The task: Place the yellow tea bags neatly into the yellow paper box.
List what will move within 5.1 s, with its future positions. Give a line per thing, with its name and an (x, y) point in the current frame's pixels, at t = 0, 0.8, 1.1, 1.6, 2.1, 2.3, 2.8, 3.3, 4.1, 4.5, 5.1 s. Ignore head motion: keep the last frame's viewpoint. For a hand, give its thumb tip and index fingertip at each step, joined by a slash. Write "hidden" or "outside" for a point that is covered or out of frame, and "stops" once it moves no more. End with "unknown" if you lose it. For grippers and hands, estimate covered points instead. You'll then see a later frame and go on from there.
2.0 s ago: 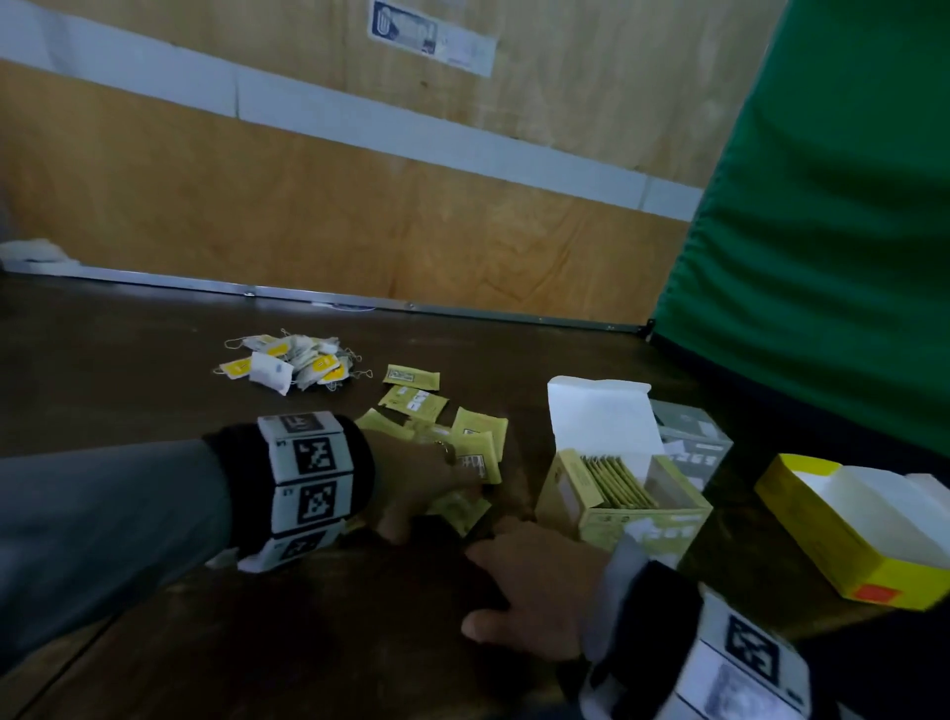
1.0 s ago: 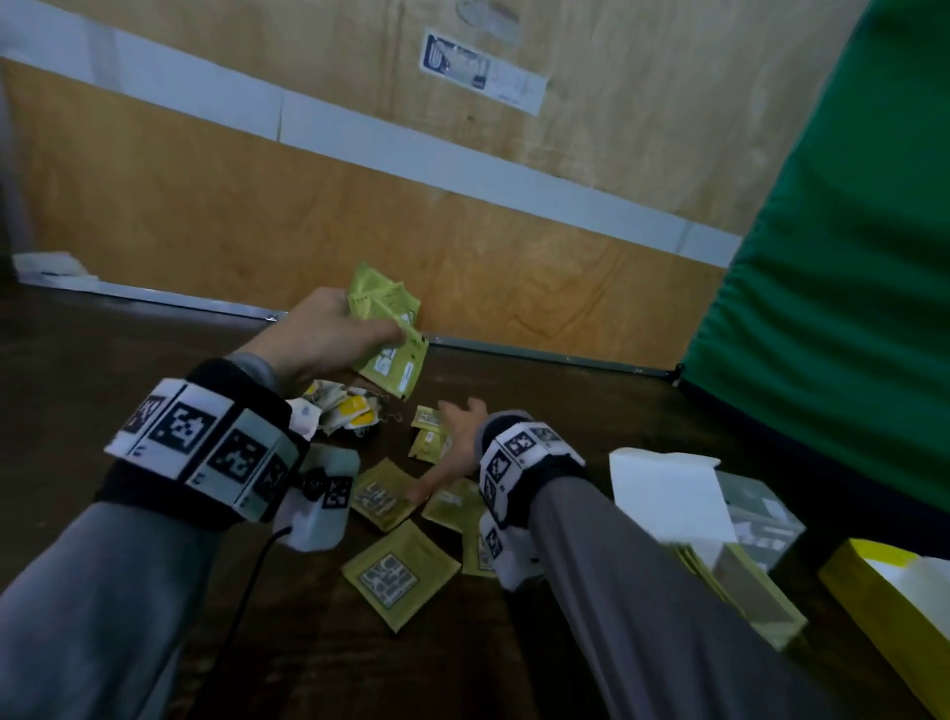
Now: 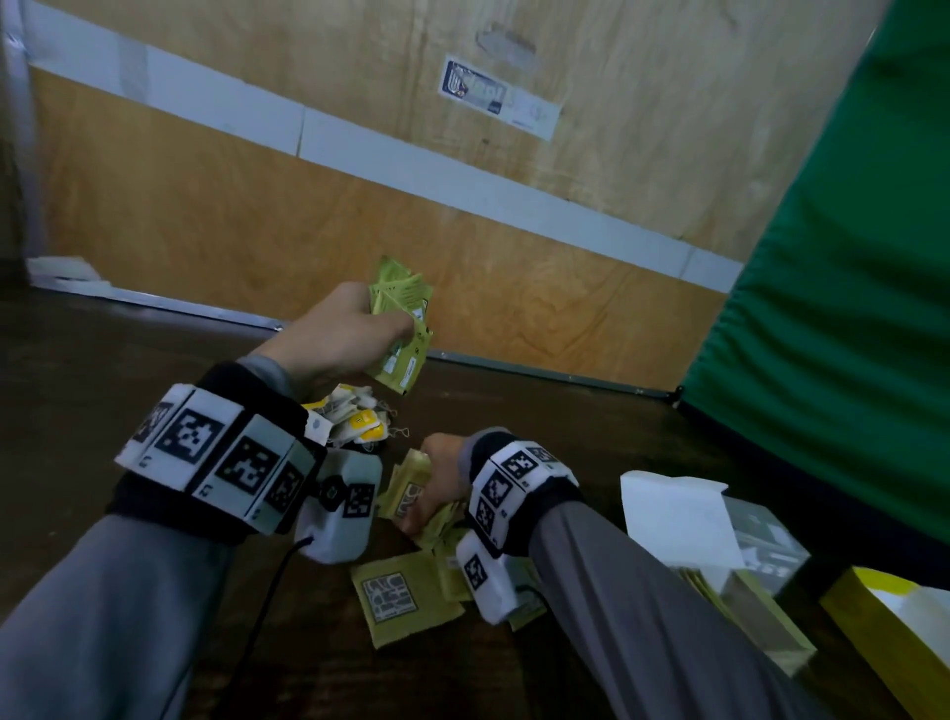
stack of yellow-green tea sachets: (401, 324) (465, 365) (480, 375) (475, 366) (470, 369) (459, 359) (461, 389) (472, 363) (485, 350) (460, 364) (469, 358)
left hand: (417, 321)/(400, 341) (469, 349)/(454, 363) (466, 351)/(468, 374) (465, 344)/(455, 342) (508, 361)/(481, 287) (479, 338)/(476, 279) (503, 360)/(513, 390) (491, 362)/(497, 356) (507, 358)/(508, 354) (473, 337)/(480, 356) (460, 346)/(450, 350)
right hand: (402, 530)/(428, 482) (481, 379)/(484, 364) (485, 387)/(485, 369) (489, 379)/(493, 359) (486, 373)/(454, 368) (481, 368)/(438, 405) (414, 442)/(465, 341) (438, 421)/(496, 342) (488, 366)/(506, 358) (463, 390)/(480, 365) (511, 367)/(522, 363)

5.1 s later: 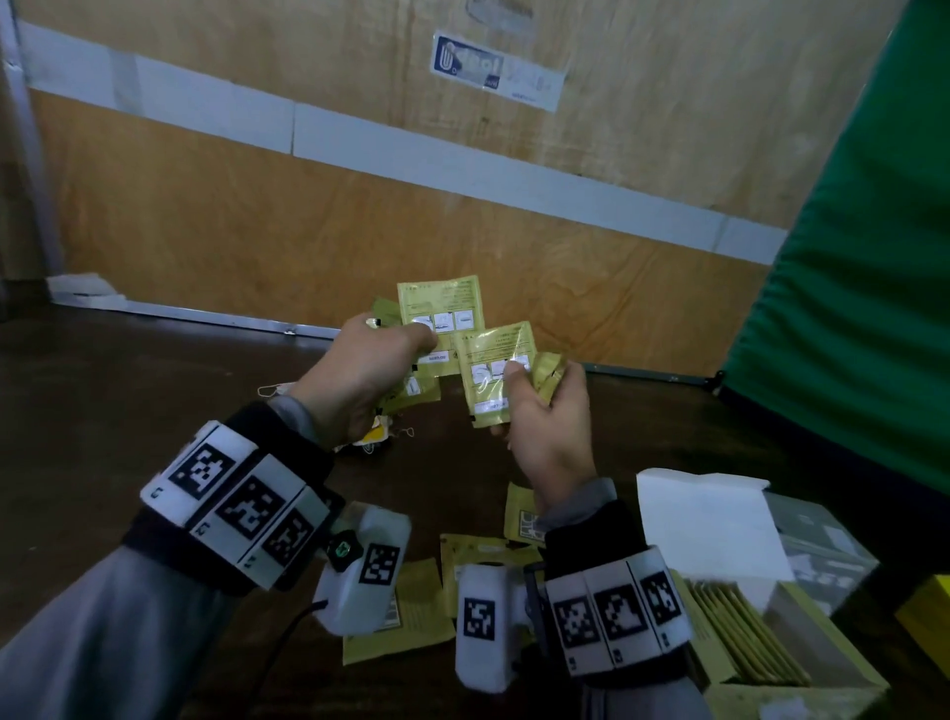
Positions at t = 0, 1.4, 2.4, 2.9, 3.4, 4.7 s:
stack of yellow-green tea sachets: (457, 349) (459, 366) (460, 372) (448, 354) (445, 350) (409, 347)
yellow-green tea sachet: (471, 557) (471, 557) (471, 557) (471, 557) (471, 557) (464, 577)
left hand: (444, 337)/(436, 341) (464, 322)/(485, 360) (496, 359)/(510, 371) (486, 308)/(507, 310) (483, 334)/(487, 312) (440, 350)/(454, 323)
right hand: (505, 357)/(519, 351) (470, 372)/(478, 343) (421, 421)/(490, 317) (438, 385)/(462, 339) (457, 367)/(476, 322) (460, 615)/(442, 535)

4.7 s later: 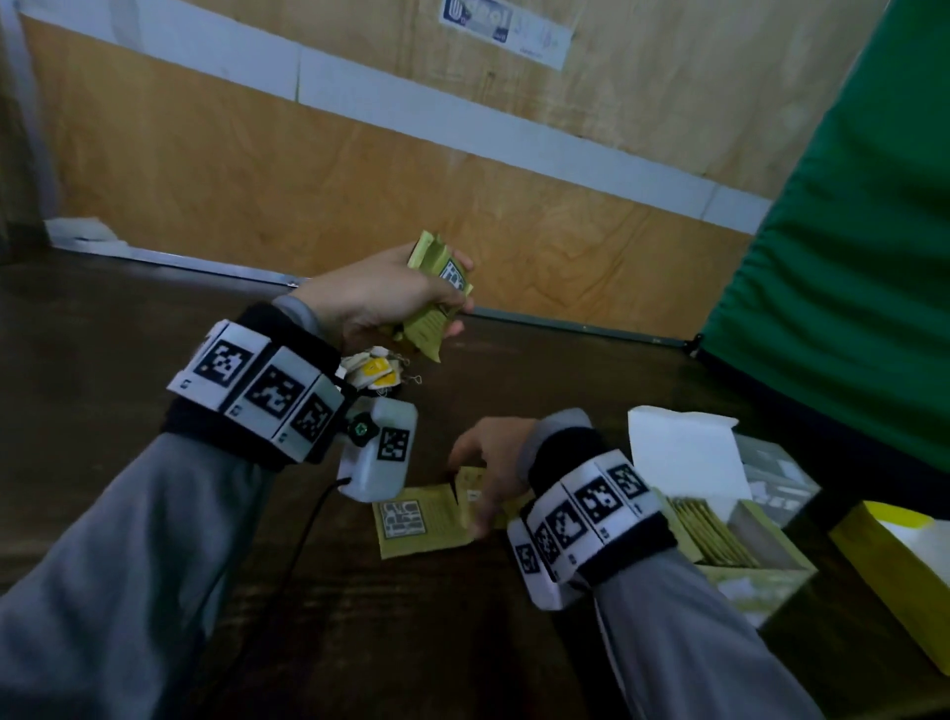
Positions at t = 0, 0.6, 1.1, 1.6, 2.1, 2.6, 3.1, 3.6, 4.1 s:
stack of yellow-green tea sachets: (436, 294) (477, 309) (503, 329) (496, 322) (510, 328) (514, 329) (385, 237) (412, 257) (454, 270)
yellow-green tea sachet: (478, 496) (495, 490) (571, 369) hidden hidden hidden hidden hidden hidden
yellow-green tea sachet: hidden hidden (575, 558) (575, 558) (565, 567) (517, 342) hidden hidden hidden
yellow-green tea sachet: (537, 454) (537, 454) (537, 454) (537, 454) (537, 454) (537, 454) (520, 449) (455, 536) (465, 540)
left hand: (463, 298)/(477, 273) (508, 315)/(522, 283) (567, 300)/(568, 328) (524, 337)/(537, 290) (538, 343)/(554, 300) (558, 333)/(555, 336) (415, 248)/(419, 229) (440, 266)/(435, 256) (476, 281)/(467, 265)
right hand: (476, 524)/(455, 465) (497, 534)/(492, 510) (597, 361)/(600, 343) (530, 497)/(551, 482) (545, 587)/(558, 525) (542, 318)/(547, 304) (532, 450)/(547, 438) (430, 526)/(415, 478) (430, 534)/(418, 479)

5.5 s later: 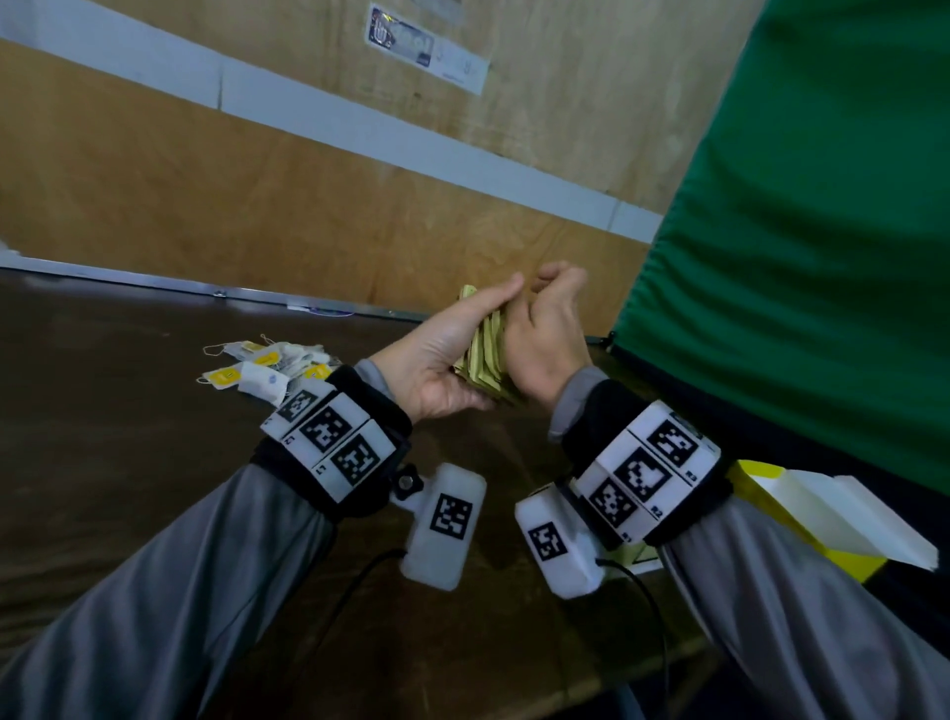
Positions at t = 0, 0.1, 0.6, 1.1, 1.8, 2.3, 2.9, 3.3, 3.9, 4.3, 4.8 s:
stack of yellow-green tea sachets: (484, 347) (492, 349) (507, 346) (555, 363) (710, 455) (672, 477) (656, 485) (680, 509) (687, 525) stops
pale yellow-green tea box: (631, 549) (631, 549) (631, 549) (631, 549) (660, 540) (650, 540) (660, 547) (666, 565) stops
left hand: (528, 285)/(546, 330) (530, 286)/(548, 327) (564, 326)/(570, 350) (587, 339)/(599, 350) (661, 544)/(683, 475) (607, 537)/(641, 496) (633, 567)/(642, 431) (660, 568)/(642, 486) (682, 611)/(707, 478) (692, 591)/(716, 513) (697, 583)/(718, 508)
right hand: (519, 281)/(533, 265) (520, 281)/(517, 270) (470, 410)/(497, 289) (534, 406)/(561, 300) (687, 463)/(711, 424) (663, 478)/(660, 443) (649, 494)/(641, 456) (668, 467)/(673, 444) (701, 542)/(683, 484) (708, 557)/(703, 492) (704, 568)/(716, 490)

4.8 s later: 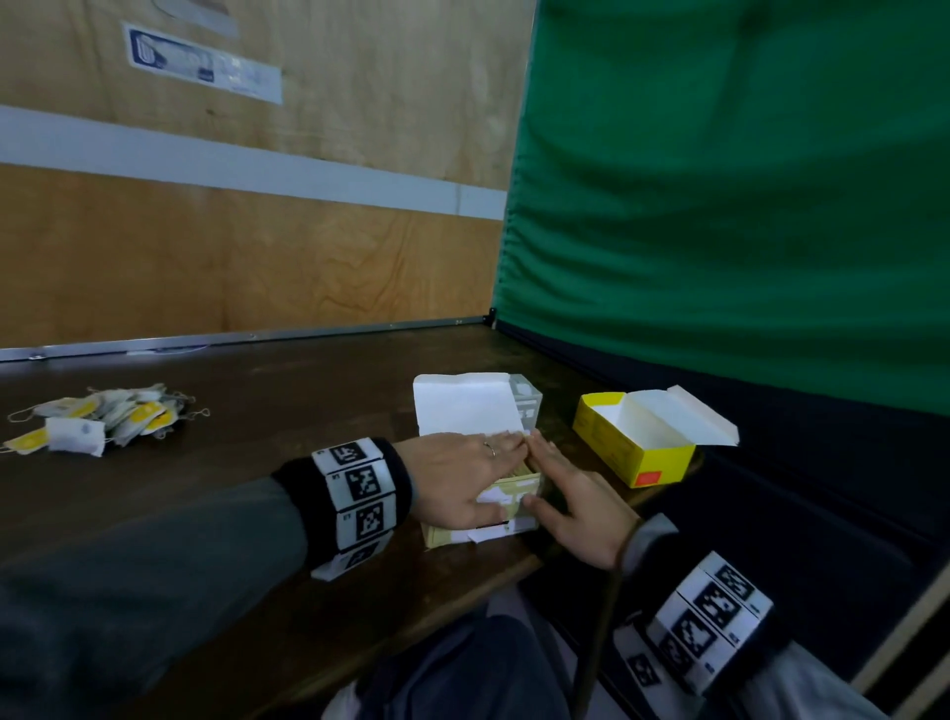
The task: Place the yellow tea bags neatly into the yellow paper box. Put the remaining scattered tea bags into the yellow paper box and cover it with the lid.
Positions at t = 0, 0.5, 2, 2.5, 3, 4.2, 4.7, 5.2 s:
pale yellow-green tea box: (484, 505) (484, 505) (478, 490) (484, 486) (513, 426) (485, 412) stops
bright yellow paper box: (634, 439) (634, 439) (634, 439) (634, 439) (629, 426) (299, 448) (289, 448) (289, 448)
pile of white tea bags with yellow tags: (101, 419) (101, 419) (101, 419) (101, 419) (101, 419) (101, 419) (172, 412) (129, 436)
left hand: (511, 508)/(531, 439) (500, 442)/(497, 392) (469, 487)/(497, 460) (442, 494)/(496, 436) (481, 462)/(543, 410) (320, 441)/(318, 414) (193, 429)/(164, 380) (156, 453)/(160, 431)
right hand: (521, 494)/(528, 424) (529, 477)/(524, 407) (511, 493)/(496, 455) (519, 481)/(522, 456) (618, 462)/(624, 421) (401, 541)/(396, 508) (386, 537)/(391, 487) (392, 533)/(396, 496)

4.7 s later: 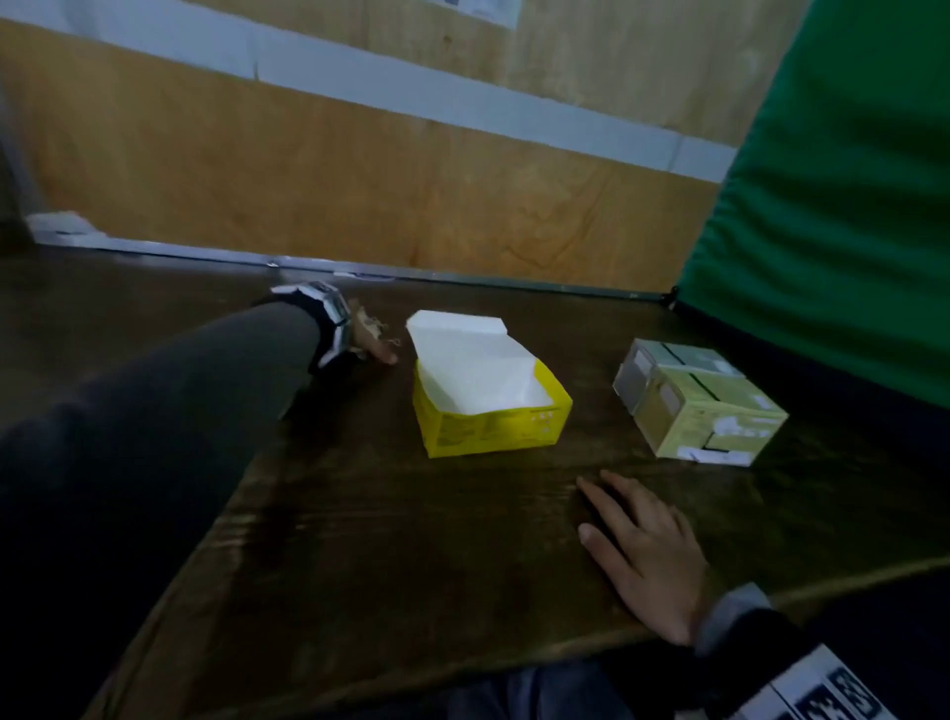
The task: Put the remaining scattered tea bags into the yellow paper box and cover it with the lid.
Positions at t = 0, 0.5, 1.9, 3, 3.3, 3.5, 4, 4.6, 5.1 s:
pile of white tea bags with yellow tags: (368, 336) (345, 352) (437, 497) stops
white tea bag with yellow tag: hidden hidden (463, 418) (486, 320) (504, 333) (499, 336) (486, 320) (475, 319) (475, 326)
white tea bag with yellow tag: hidden hidden (478, 473) (549, 339) (550, 313) (525, 322) (496, 321) (489, 318) (488, 326)
white tea bag with yellow tag: hidden hidden hidden hidden hidden hidden hidden (481, 509) (496, 427)
left hand: (383, 355)/(365, 304) (364, 372)/(366, 352) (468, 425)/(484, 425) (512, 327)/(504, 321) (501, 305)/(501, 331) (494, 305)/(502, 312) (483, 295)/(484, 305) (477, 287)/(476, 291) (478, 295)/(477, 302)
right hand: (590, 531)/(576, 468) (580, 521)/(578, 478) (493, 463)/(501, 454) (540, 340)/(555, 336) (544, 314)/(535, 291) (519, 331)/(535, 280) (513, 367)/(519, 306) (509, 509)/(465, 458) (507, 419)/(499, 395)

